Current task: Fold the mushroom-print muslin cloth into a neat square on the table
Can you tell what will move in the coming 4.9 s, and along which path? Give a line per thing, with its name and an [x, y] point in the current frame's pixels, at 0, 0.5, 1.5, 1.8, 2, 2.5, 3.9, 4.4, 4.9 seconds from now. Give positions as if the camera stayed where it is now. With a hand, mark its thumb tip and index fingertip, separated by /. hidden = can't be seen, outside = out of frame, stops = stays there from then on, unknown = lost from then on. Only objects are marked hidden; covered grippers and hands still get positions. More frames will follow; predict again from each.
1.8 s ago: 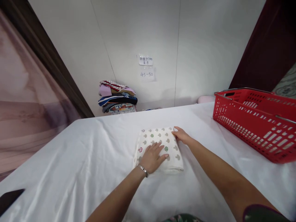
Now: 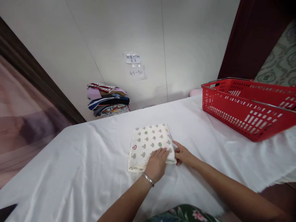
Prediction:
cream mushroom-print muslin cloth: [152, 146] [152, 146] [156, 147] [157, 148] [154, 147] [153, 147] [158, 153] [158, 153] [150, 150]
left hand: [162, 162]/[169, 151] [165, 167]/[171, 152] [152, 147]/[147, 139] [150, 148]/[146, 141] [150, 148]/[145, 140] [142, 146]/[137, 140] [146, 160]/[140, 155] [145, 161]/[139, 156] [135, 157]/[127, 151]
right hand: [173, 155]/[172, 141] [174, 153]/[172, 139] [164, 128]/[167, 122] [165, 128]/[167, 122] [161, 134]/[162, 125] [159, 147]/[160, 137] [141, 140]/[142, 134] [139, 134]/[141, 134] [133, 127]/[140, 130]

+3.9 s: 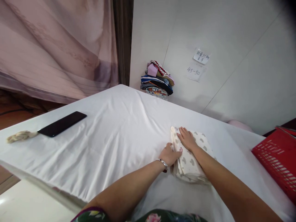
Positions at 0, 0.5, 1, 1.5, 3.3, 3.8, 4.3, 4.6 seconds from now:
cream mushroom-print muslin cloth: [191, 155] [192, 155] [184, 146] [183, 147] hidden [189, 143] stops
left hand: [181, 153]/[171, 144] [181, 153]/[172, 144] [173, 143]/[164, 133] [168, 141]/[161, 133] unknown
right hand: [179, 133]/[179, 128] [179, 126]/[177, 127] [176, 117]/[177, 123] [173, 120]/[173, 121] unknown

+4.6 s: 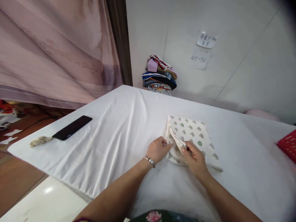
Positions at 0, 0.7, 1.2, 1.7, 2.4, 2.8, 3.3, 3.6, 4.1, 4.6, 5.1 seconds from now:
cream mushroom-print muslin cloth: [191, 142] [191, 142] [190, 142] [188, 141] [186, 147] [188, 146] [184, 143] stops
left hand: [171, 145]/[166, 146] [167, 148]/[167, 149] [170, 145]/[166, 148] [169, 144]/[166, 147] [165, 144]/[162, 135] [173, 150]/[177, 139] [198, 175]/[207, 161] [195, 174]/[206, 162] [195, 175]/[206, 164] stops
right hand: [183, 148]/[179, 145] [177, 156]/[170, 148] [174, 159]/[167, 152] [215, 160]/[211, 155] [211, 166]/[212, 155] [210, 167]/[213, 155] [213, 163]/[213, 152] [210, 140]/[211, 133] [208, 130]/[202, 128] [207, 132]/[202, 128] [205, 131]/[202, 125]

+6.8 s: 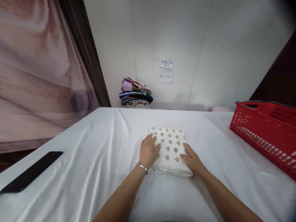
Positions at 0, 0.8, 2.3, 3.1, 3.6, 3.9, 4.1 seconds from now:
cream mushroom-print muslin cloth: [169, 150] [175, 151] [178, 148] stops
left hand: [159, 146]/[157, 139] [165, 153]/[157, 144] [153, 138]/[152, 131] [151, 134]/[154, 132] stops
right hand: [182, 154]/[183, 144] [167, 140]/[164, 133] [170, 152]/[169, 146] [166, 164]/[161, 151] [166, 171]/[159, 154] [166, 172]/[158, 157] [166, 180]/[158, 159]

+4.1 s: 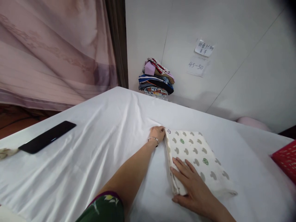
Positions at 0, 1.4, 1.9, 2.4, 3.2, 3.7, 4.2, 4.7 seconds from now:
cream mushroom-print muslin cloth: [196, 162] [198, 164] [195, 165] [190, 161] [201, 165] [204, 167] stops
left hand: [164, 131]/[166, 130] [170, 142]/[174, 136] [178, 158]/[181, 150] [178, 158]/[180, 149] [195, 197]/[199, 184] [189, 186]/[197, 184] [167, 145]/[169, 137] [170, 139]/[171, 135]
right hand: [176, 200]/[170, 169] [177, 193]/[170, 176] [205, 193]/[197, 173] [219, 165]/[215, 159] [221, 160]/[222, 158] [196, 187]/[191, 168] [200, 206]/[197, 187] [199, 205]/[198, 187]

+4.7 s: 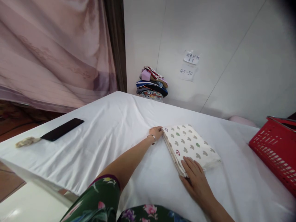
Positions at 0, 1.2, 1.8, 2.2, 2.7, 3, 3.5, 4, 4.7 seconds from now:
cream mushroom-print muslin cloth: [189, 148] [187, 146] [189, 147] [188, 148] [183, 144] [185, 145] [185, 144] stops
left hand: [162, 131]/[164, 129] [159, 130]/[161, 127] [166, 142]/[173, 135] [176, 165]/[185, 154] [176, 164]/[187, 159] [175, 163]/[187, 158] [176, 165]/[189, 161] [196, 178]/[194, 162] [197, 163]/[194, 163]
right hand: [183, 176]/[182, 162] [183, 175]/[179, 165] [185, 175]/[179, 166] [187, 178]/[180, 168] [205, 156]/[203, 149] [221, 150]/[219, 151] [215, 158]/[215, 163] [214, 156]/[213, 161] [219, 160]/[215, 155]

